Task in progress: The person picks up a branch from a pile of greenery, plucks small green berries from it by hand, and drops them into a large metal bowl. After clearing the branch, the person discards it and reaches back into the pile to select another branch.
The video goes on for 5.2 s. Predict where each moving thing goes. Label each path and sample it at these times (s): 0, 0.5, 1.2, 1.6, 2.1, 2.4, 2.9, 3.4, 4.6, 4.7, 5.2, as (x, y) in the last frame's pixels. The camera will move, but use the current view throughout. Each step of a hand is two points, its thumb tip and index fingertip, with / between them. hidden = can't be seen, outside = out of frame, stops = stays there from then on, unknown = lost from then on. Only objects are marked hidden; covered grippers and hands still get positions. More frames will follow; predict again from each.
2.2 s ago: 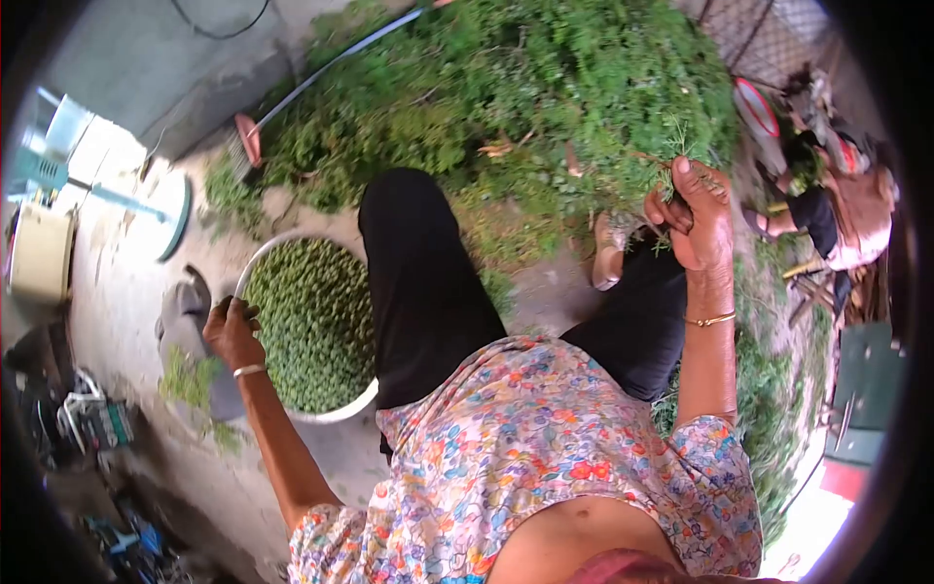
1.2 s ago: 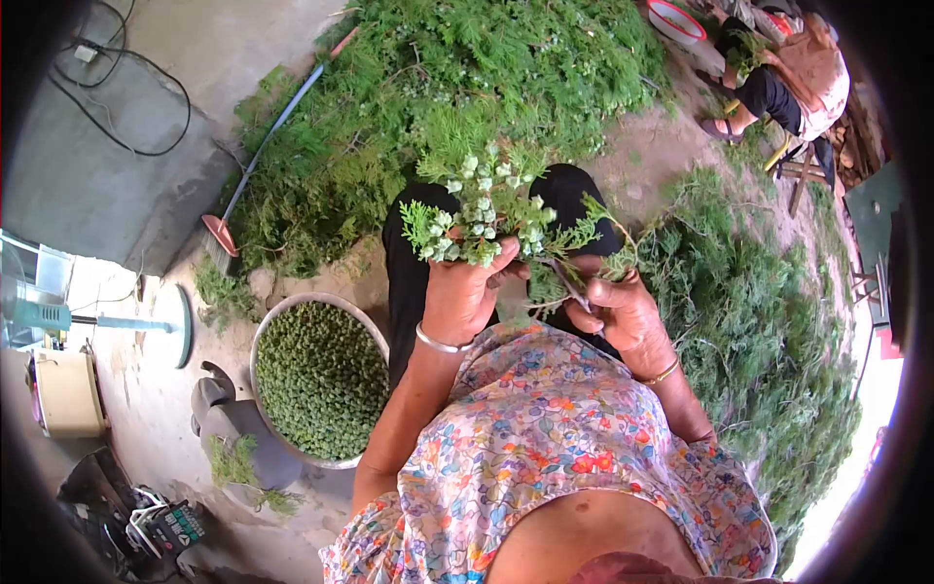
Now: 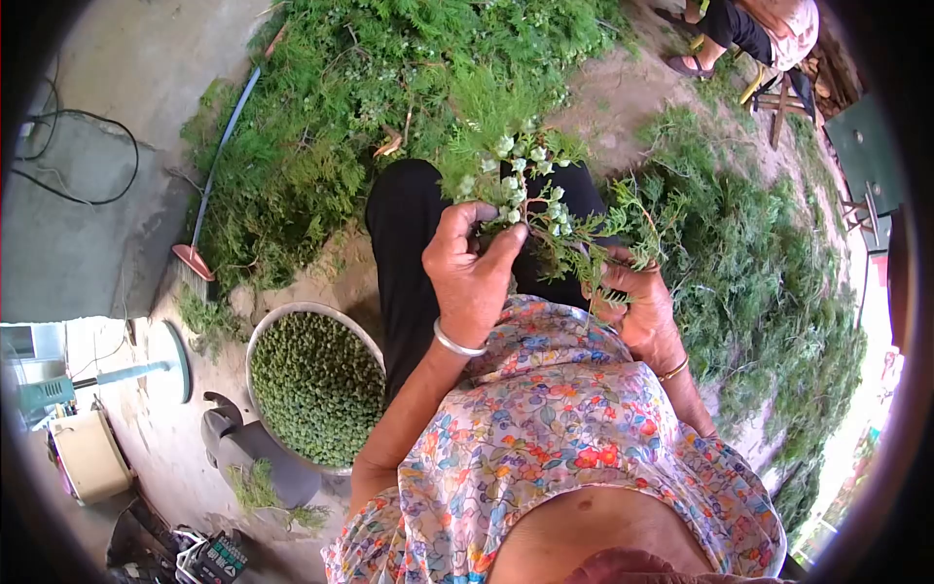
green cypress branch: (547, 212) (526, 222) (552, 221) (522, 234) (511, 245) (511, 245) (560, 210) (518, 214) (503, 221) (503, 212) (468, 236)
left hand: (511, 229)/(487, 213) (490, 246)/(480, 227) (324, 246)/(354, 251) (480, 257)/(464, 236) (489, 247)/(480, 243) (487, 250)/(478, 256) (387, 237)/(393, 226) (288, 374)/(284, 363) (382, 261)/(389, 261) (355, 268)/(361, 263) (447, 266)/(422, 251)
right hand: (599, 267)/(606, 255) (595, 278)/(590, 258) (619, 259)/(609, 252) (591, 276)/(594, 258) (573, 287)/(579, 268) (574, 286)/(579, 269) (638, 265)/(624, 243) (611, 262)/(602, 236) (589, 261)/(571, 257) (593, 261)/(575, 255) (546, 281)/(538, 263)

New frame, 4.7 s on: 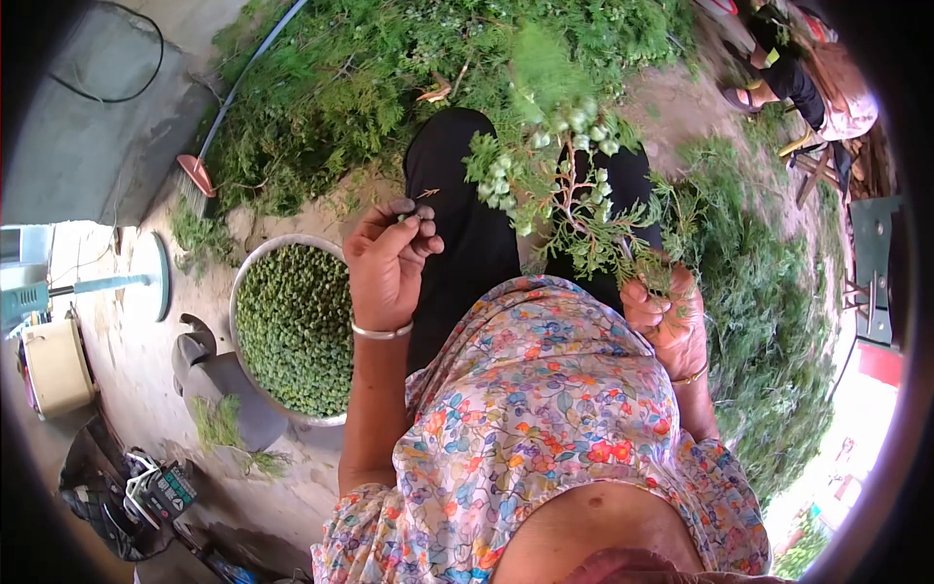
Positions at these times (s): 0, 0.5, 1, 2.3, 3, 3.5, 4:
green cypress branch: (576, 190) (541, 205) (526, 218) (516, 202) (511, 232) (520, 267) (527, 241)
left hand: (404, 208)/(411, 204) (513, 231)/(485, 208) (486, 233)/(477, 216) (293, 337)/(289, 325) (514, 256)/(486, 210) (497, 290)/(493, 252) (356, 242)/(365, 228)
right hand: (654, 265)/(636, 254) (610, 272)/(599, 252) (604, 275)/(600, 256) (614, 257)/(596, 250) (573, 279)/(573, 259) (558, 300)/(560, 282) (594, 276)/(593, 254)

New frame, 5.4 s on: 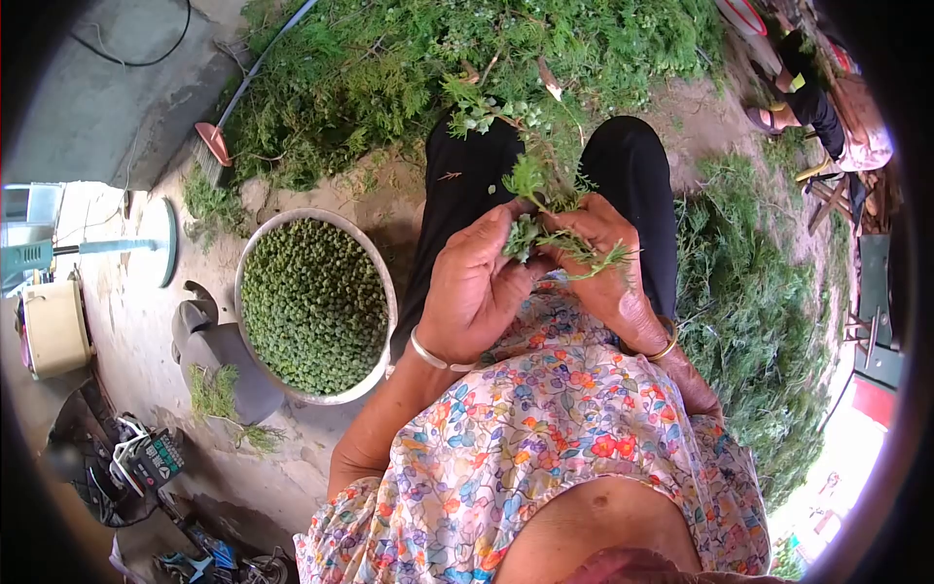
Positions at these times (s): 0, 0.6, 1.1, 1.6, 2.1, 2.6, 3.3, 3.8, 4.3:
green cypress branch: (533, 182) (523, 197) (525, 202) (549, 171) (544, 154) (519, 175) (514, 216) (513, 233) (567, 145)
left hand: (498, 210)/(537, 205) (537, 266)/(531, 249) (516, 242)/(526, 240) (472, 262)/(477, 260) (303, 298)/(283, 280) (530, 220)/(513, 211) (515, 262)/(531, 260) (537, 290)/(554, 289) (355, 278)/(353, 261)
right hand: (554, 249)/(551, 221) (544, 263)/(547, 252) (550, 266)/(552, 247) (605, 216)/(591, 212) (639, 204)/(628, 221) (619, 225)/(590, 231) (607, 226)/(606, 236) (602, 227)/(594, 239) (655, 200)/(645, 219)

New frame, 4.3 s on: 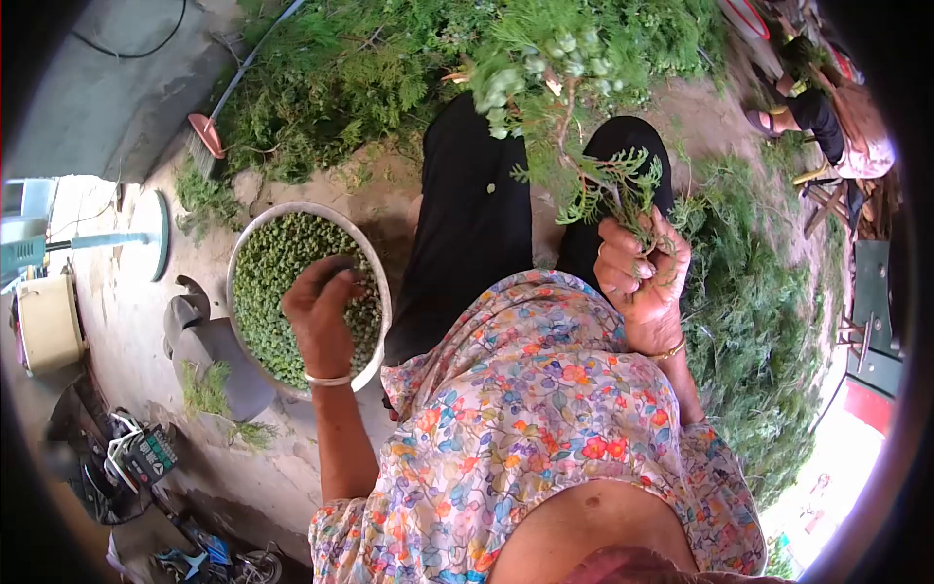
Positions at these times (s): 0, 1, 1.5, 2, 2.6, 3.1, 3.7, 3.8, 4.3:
green cypress branch: (572, 146) (591, 144) (532, 179) (496, 221) (481, 250) (516, 204) (488, 226) (482, 227) (480, 233)
left hand: (350, 278)/(347, 260) (476, 197)/(480, 188) (474, 170)/(466, 157) (436, 200)/(426, 194) (413, 240)/(401, 214) (260, 292)/(255, 281) (374, 243)/(362, 220) (419, 232)/(407, 208) (398, 222)/(395, 218)
right hand: (660, 206)/(650, 225) (653, 220)/(632, 220) (611, 239)/(600, 231) (578, 254)/(566, 244) (552, 269)/(547, 252) (592, 248)/(590, 250) (573, 257)/(560, 254) (574, 261)/(561, 253) (574, 265)/(570, 266)

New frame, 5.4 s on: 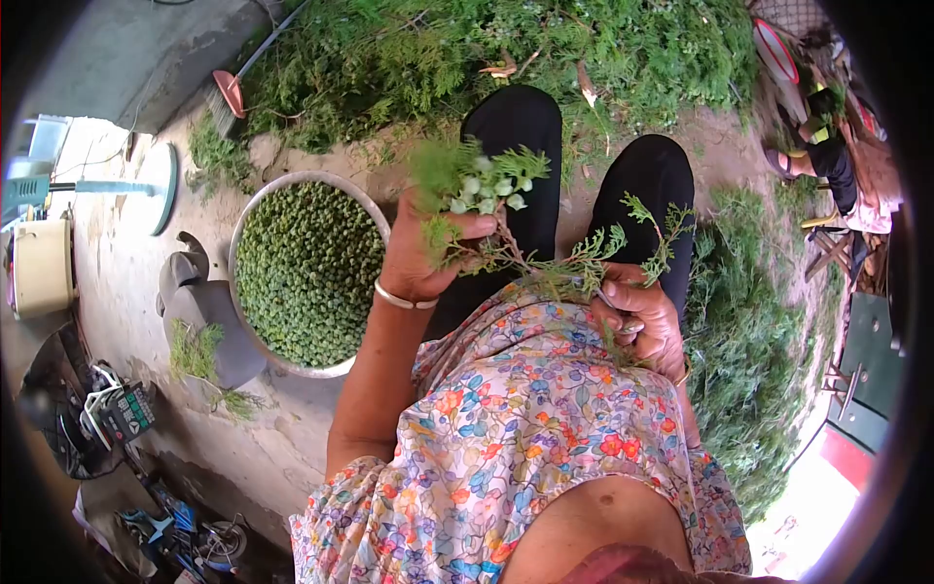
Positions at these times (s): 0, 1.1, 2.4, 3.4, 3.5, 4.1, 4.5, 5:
green cypress branch: (525, 241) (526, 225) (545, 237) (550, 223) (547, 221) (540, 223) (540, 229) (539, 244)
handful of small green berries: hidden hidden hidden (376, 154) (386, 168) (391, 171) (394, 174) (411, 184)
left hand: (492, 219)/(481, 177) (469, 199)/(457, 177) (501, 191)/(486, 159) (367, 150)/(378, 137) (369, 156)/(382, 140) (482, 173)/(483, 179) (382, 149)/(393, 133) (494, 193)/(480, 185)
right hand: (607, 280)/(597, 277) (602, 276)/(587, 261) (591, 271)/(585, 260) (617, 269)/(603, 261) (618, 268)/(604, 261) (614, 268)/(595, 264) (614, 272)/(594, 260) (605, 278)/(592, 264)

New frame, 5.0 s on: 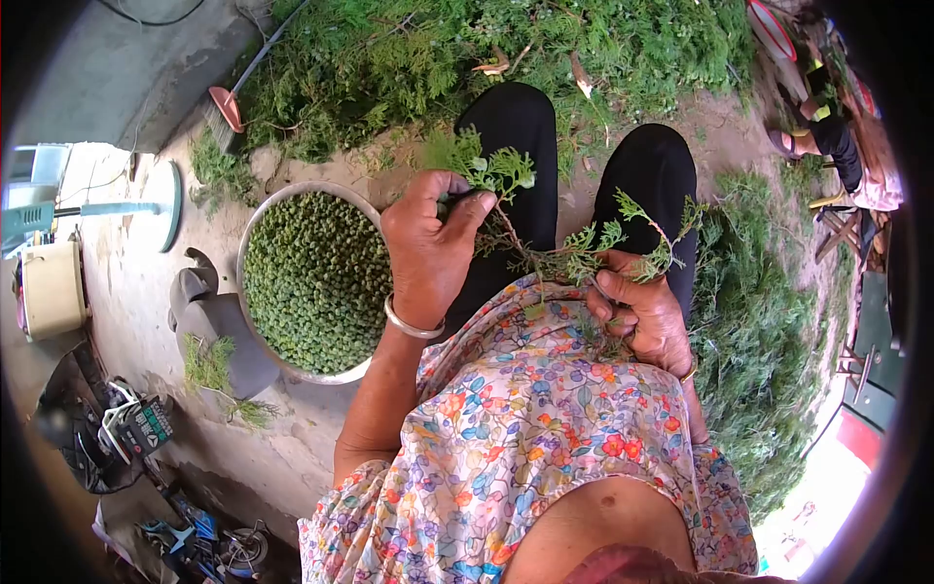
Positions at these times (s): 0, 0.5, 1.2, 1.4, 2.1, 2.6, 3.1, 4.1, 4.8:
green cypress branch: (533, 245) (524, 241) (531, 254) (532, 258) (536, 259) (526, 255) (527, 265) (552, 265) (616, 172)
handful of small green berries: (394, 196) (412, 206) (446, 212) (441, 210) (404, 222) (381, 231) hidden hidden hidden
left hand: (483, 198)/(468, 190) (404, 171)/(417, 172) (478, 221)/(470, 191) (478, 221)/(464, 194) (461, 218)/(457, 212) (378, 196)/(381, 191) (439, 220)/(433, 199) (470, 233)/(472, 218) (263, 292)/(245, 282)
right hand: (603, 276)/(591, 262) (597, 278)/(589, 267) (590, 282)/(582, 270) (590, 283)/(580, 269) (589, 285)/(582, 270) (591, 289)/(585, 278) (585, 291)/(578, 287) (582, 288)/(580, 278) (656, 231)/(645, 233)

